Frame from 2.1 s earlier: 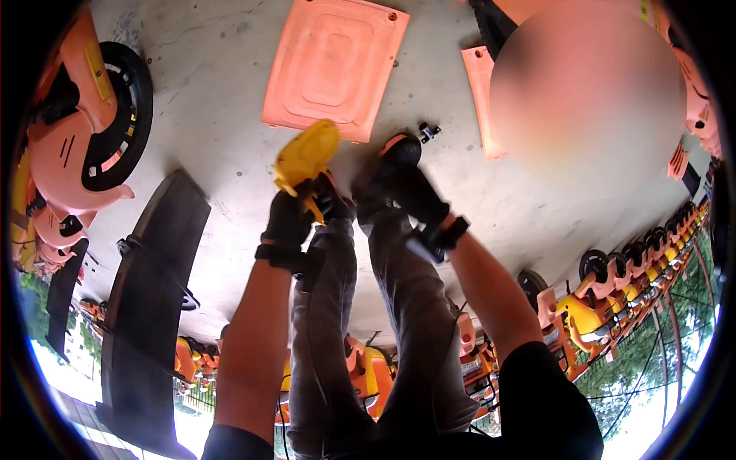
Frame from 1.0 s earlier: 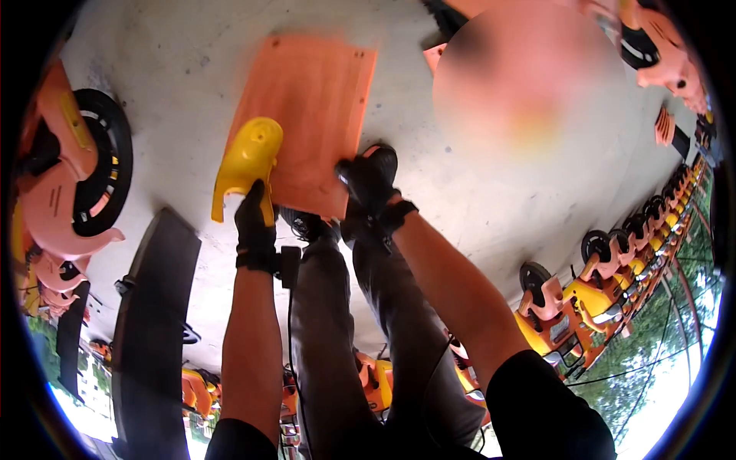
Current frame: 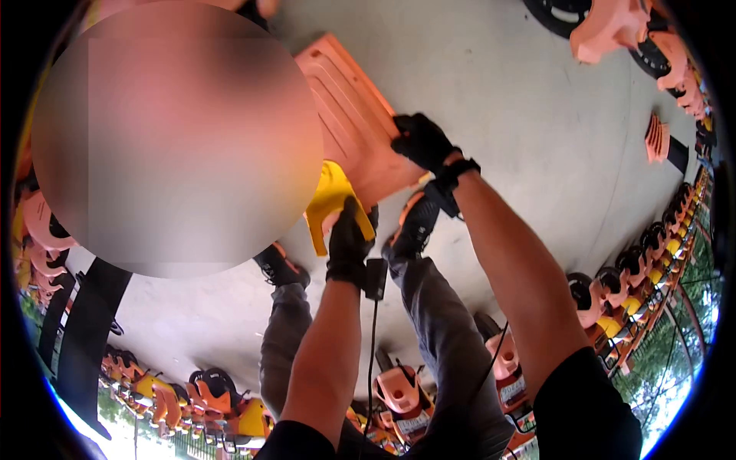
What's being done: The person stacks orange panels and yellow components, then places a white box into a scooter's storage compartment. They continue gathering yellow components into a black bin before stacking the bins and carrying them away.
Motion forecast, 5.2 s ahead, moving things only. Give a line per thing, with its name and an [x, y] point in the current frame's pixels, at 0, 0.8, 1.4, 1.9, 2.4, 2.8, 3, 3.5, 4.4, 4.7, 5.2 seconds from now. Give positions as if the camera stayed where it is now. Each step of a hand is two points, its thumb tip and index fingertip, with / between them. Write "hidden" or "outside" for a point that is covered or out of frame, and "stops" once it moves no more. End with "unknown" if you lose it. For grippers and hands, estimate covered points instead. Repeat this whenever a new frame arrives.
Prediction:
yellow forked plastic cover: [333, 201] [300, 223] [320, 279] hidden hidden hidden hidden hidden hidden hidden hidden
orange ribbed panel: [351, 124] [327, 164] [372, 282] hidden hidden [714, 199] [711, 193] [704, 173] [712, 199] [714, 200] hidden
orange ribbed panel: [224, 68] [381, 147] [506, 165] [607, 192] [671, 188] [666, 179] [668, 169] [670, 153] hidden hidden hidden
yellow forked plastic cover: hidden [452, 193] [522, 383] [532, 395] [600, 355] [610, 333] [641, 306] [705, 242] [695, 171] [688, 161] [687, 162]
left hand: [346, 202]/[351, 199] [324, 230]/[328, 220] [330, 312]/[329, 300] unknown
right hand: [398, 141]/[399, 126] [468, 199]/[470, 202] [528, 400]/[522, 399] [537, 405]/[534, 405] [607, 362]/[605, 359] [616, 339]/[615, 336] [646, 311]/[644, 308] [707, 250]/[705, 250] [699, 177]/[698, 174] [692, 170]/[690, 166] [713, 193]/[709, 189]

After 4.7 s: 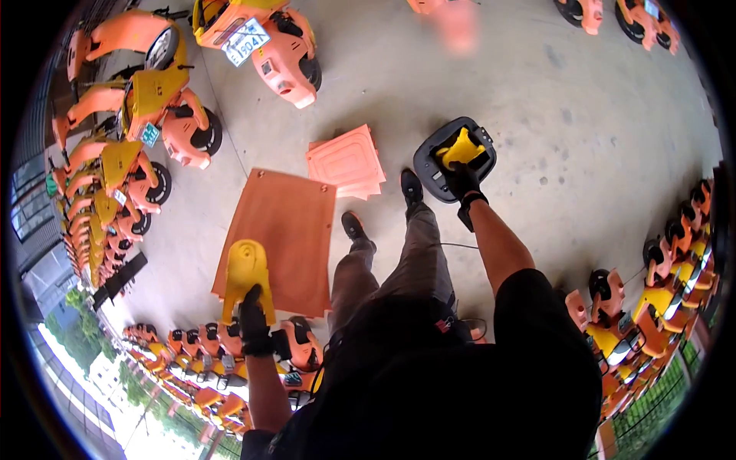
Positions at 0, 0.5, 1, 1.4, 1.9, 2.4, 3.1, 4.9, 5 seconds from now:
yellow forked plastic cover: [247, 276] [282, 259] [304, 260] [310, 272] [341, 315] [339, 300] [341, 201] hidden hidden
orange ribbed panel: [279, 239] [327, 218] [344, 199] [350, 138] [343, 176] [349, 186] [343, 183] [342, 160] [342, 160]
yellow forked plastic cover: [461, 149] [444, 157] [444, 157] hidden hidden hidden hidden hidden hidden
left hand: [256, 286]/[259, 286] [291, 271]/[290, 258] [316, 266]/[319, 258] [312, 284]/[312, 275] [343, 321]/[343, 317] [343, 305]/[343, 302] [337, 208]/[338, 205] [301, 328]/[304, 331] [303, 332]/[307, 333]
right hand: [444, 169]/[450, 161] [364, 214]/[363, 208] [336, 216]/[343, 189] [322, 169]/[331, 144] [324, 175]/[314, 158] [339, 166]/[325, 158] [336, 155]/[323, 150] [437, 187]/[436, 178] [408, 193]/[411, 184]

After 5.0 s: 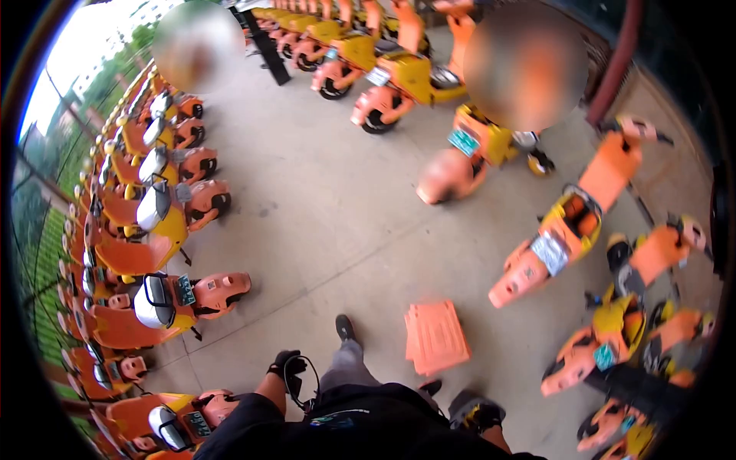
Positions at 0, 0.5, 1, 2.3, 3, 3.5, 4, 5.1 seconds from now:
left hand: [296, 347]/[297, 351] [258, 266]/[259, 269] [224, 242]/[224, 244] [201, 130]/[200, 130] [199, 94]/[198, 94] [201, 90]/[202, 89] [217, 65]/[217, 65] [279, 40]/[279, 43]
right hand: [469, 408]/[474, 407] [407, 313]/[414, 313] [384, 201]/[390, 204] [272, 76]/[273, 77] [262, 77]/[262, 77] [244, 62]/[245, 61] [256, 51]/[257, 52] [290, 59]/[290, 60]

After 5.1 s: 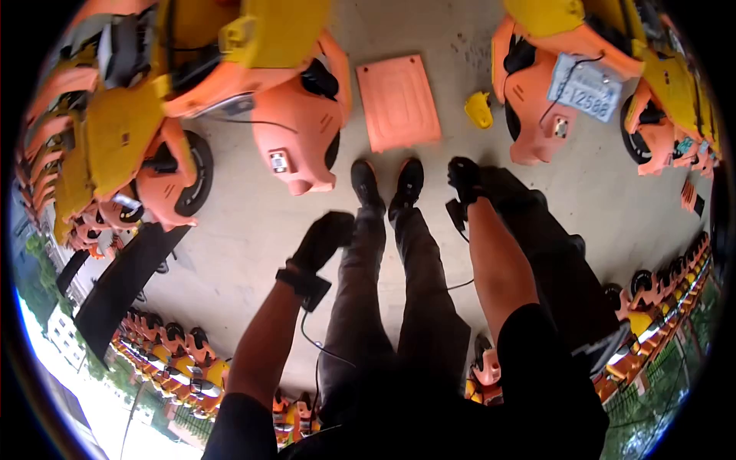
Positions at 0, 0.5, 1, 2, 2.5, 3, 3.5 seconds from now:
orange ribbed panel: [398, 102] [398, 102] [390, 124] [394, 225] [329, 236] [325, 344] [439, 425]
yellow forked plastic cover: [478, 109] [478, 109] [478, 109] [513, 178] [589, 457] [587, 439] [592, 415]
left hand: [346, 219]/[353, 216] [391, 167]/[393, 171] [391, 150]/[391, 146] [373, 289]/[372, 279] [300, 329]/[298, 313] [322, 439]/[327, 430] outside
right hand: [449, 162]/[448, 161] [440, 136]/[443, 134] [446, 142]/[449, 139] [523, 219]/[518, 205] outside outside [568, 432]/[579, 425]

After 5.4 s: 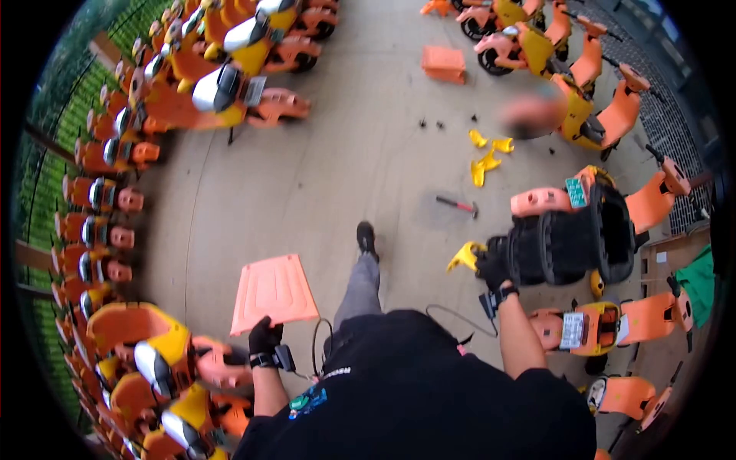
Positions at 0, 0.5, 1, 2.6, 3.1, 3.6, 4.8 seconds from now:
orange ribbed panel: [273, 292] [316, 107] [366, 31] [439, 63] stops
yellow forked plastic cover: [465, 255] [477, 242] [476, 157] [475, 57] [478, 58] [464, 69] [451, 88]
left hand: [271, 315]/[269, 315] [301, 127]/[302, 126] [355, 39]/[355, 42] [422, 56]/[421, 59] [428, 53]/[425, 54] [459, 72]/[463, 75] [450, 85]/[449, 87]
right hand: [474, 268]/[474, 261] [473, 251]/[477, 250] [478, 161]/[478, 159] [479, 49]/[480, 54] [482, 51]/[482, 56] [473, 68]/[470, 69] [445, 126]/[443, 127]

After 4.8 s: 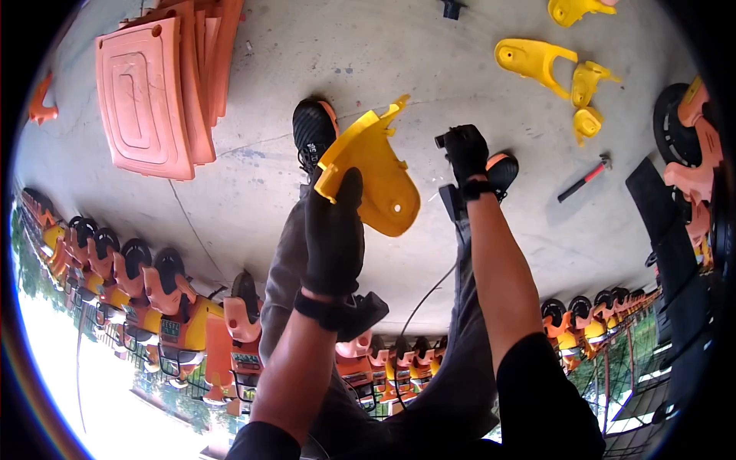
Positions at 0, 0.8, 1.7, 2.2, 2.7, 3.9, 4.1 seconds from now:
yellow forked plastic cover: [370, 170] [397, 179] [314, 170] [364, 150] [413, 177] [441, 211] [452, 197]
yellow forked plastic cover: [534, 61] [534, 61] [534, 61] [534, 61] [534, 61] [475, 187] [461, 195]
small black latch part: [443, 141] [420, 211] [350, 187] hidden hidden hidden hidden
small black latch part: [452, 8] [452, 8] [442, 24] [392, 167] [432, 200] [453, 226] [462, 219]
left hand: [352, 176]/[355, 166] [370, 192]/[396, 174] [330, 189]/[332, 164] [397, 182]/[395, 151] [448, 207]/[433, 145] [463, 222]/[457, 200] [468, 195]/[461, 179]
right hand: [450, 132]/[449, 135] [444, 253]/[461, 203] [438, 31]/[441, 17] [418, 260]/[433, 207] [565, 107]/[573, 107] [566, 230]/[577, 207] [600, 152]/[593, 139]

